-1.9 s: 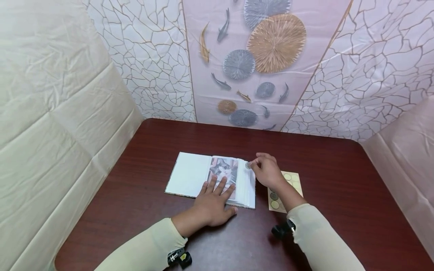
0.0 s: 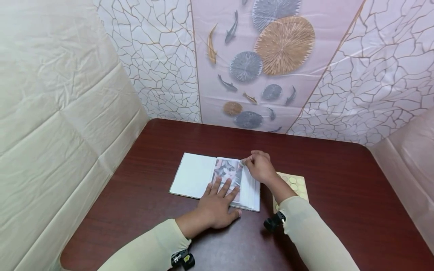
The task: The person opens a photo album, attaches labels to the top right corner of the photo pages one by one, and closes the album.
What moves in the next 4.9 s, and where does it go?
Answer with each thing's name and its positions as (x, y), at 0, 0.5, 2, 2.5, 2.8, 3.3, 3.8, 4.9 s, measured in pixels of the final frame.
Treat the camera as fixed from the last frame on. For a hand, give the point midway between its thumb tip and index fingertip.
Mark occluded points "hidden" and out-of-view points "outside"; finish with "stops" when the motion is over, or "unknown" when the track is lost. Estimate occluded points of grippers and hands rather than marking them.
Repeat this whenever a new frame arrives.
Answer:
right hand: (250, 162) (248, 162) (246, 164) (245, 162) (243, 164) (245, 169) (252, 174) (247, 209)

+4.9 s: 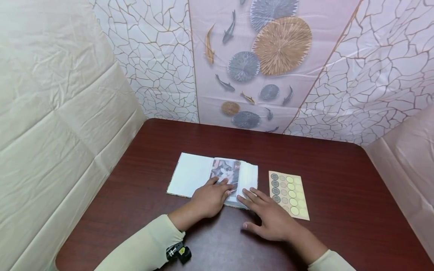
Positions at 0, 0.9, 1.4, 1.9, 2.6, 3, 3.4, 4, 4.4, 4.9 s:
round gray label: (237, 163) (237, 161) (232, 154) hidden hidden hidden hidden hidden hidden hidden
left hand: (237, 188) (233, 186) (226, 186) (209, 177) (189, 179) (186, 184) (187, 188) (191, 187) (203, 183) (221, 189)

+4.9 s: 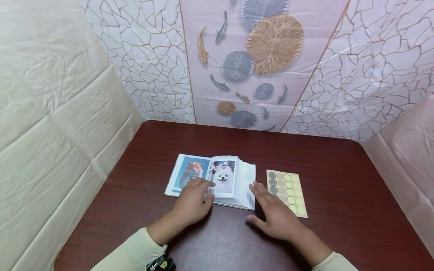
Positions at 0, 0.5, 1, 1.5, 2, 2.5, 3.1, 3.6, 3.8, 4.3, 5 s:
yellow sheet of round labels: (286, 193) (286, 193) (286, 193) (286, 193) (285, 194) (283, 195) (282, 195) (278, 193) stops
left hand: (218, 189) (235, 199) (249, 209) (259, 212) (269, 206) (272, 200) (272, 195) (274, 198) stops
right hand: (253, 200) (267, 197) (279, 196) (281, 196) (282, 196) (281, 198) (281, 198) (279, 199) (281, 198) stops

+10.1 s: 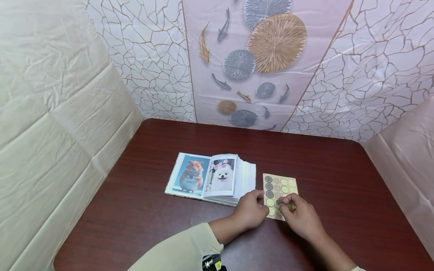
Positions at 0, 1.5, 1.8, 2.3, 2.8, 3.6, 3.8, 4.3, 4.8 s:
round gray label: (279, 201) (280, 195) (280, 195) (278, 194) (273, 189) (257, 181) (252, 179) (246, 175) (240, 172)
left hand: (269, 200) (236, 185) (231, 190) (231, 194) (231, 195) unknown
right hand: (287, 204) (288, 195) (287, 195) (285, 194) (278, 190) (265, 180) (260, 178) (253, 175) (248, 171)

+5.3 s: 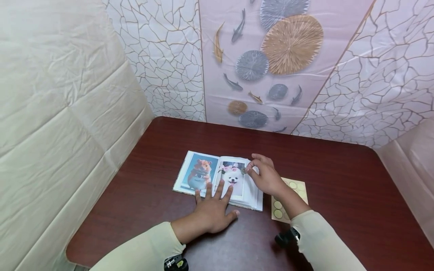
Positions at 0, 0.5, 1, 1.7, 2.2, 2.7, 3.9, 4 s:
round gray label: (244, 170) (239, 168) (233, 165) (226, 163) (224, 162) (222, 160) (218, 158) (217, 157)
right hand: (251, 170) (245, 167) (240, 165) (235, 163) (231, 161) (228, 160) (225, 157) (224, 157)

